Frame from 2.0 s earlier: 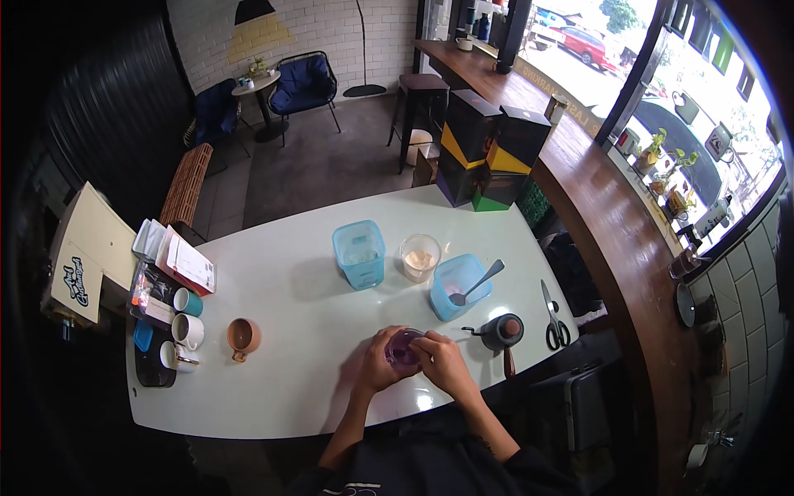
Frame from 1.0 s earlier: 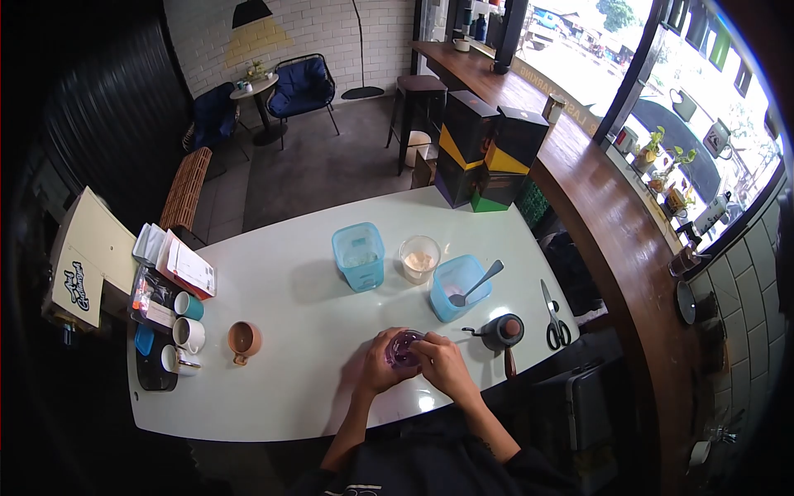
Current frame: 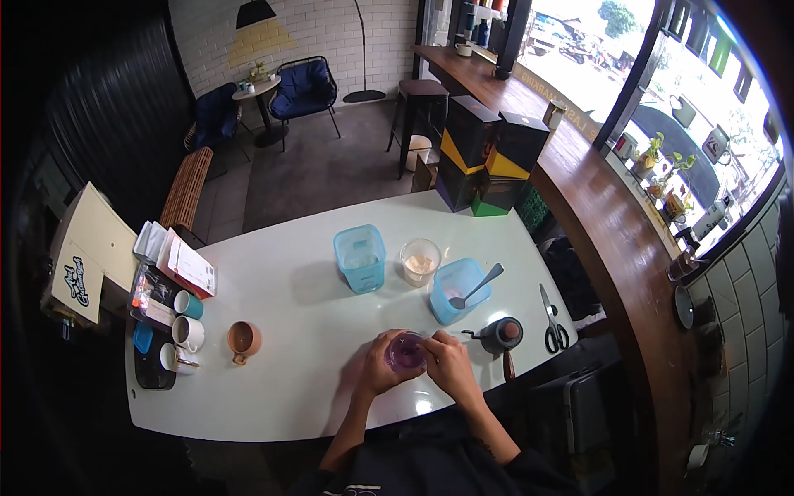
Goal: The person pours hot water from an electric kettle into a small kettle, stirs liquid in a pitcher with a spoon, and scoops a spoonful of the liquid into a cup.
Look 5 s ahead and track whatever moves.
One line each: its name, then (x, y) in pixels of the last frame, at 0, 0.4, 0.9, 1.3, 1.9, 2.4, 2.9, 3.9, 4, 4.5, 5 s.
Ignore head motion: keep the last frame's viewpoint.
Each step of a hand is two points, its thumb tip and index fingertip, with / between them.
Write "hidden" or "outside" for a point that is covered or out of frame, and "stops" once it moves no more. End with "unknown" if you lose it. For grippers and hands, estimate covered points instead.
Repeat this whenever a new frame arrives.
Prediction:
thin metal stirring spoon: (421, 343) (416, 347) (421, 340) (408, 354) (419, 348) (409, 348) (418, 342) (414, 352) (409, 353) (422, 343) (412, 343)
right hand: (421, 349)/(420, 344) (418, 350)/(415, 346) (422, 346)/(421, 341) (412, 360)/(407, 353) (424, 355)/(418, 349) (415, 353)/(410, 347) (421, 352)/(416, 345) (417, 357)/(412, 351) (412, 359)/(406, 352) (425, 351)/(421, 345) (416, 351)/(411, 344)

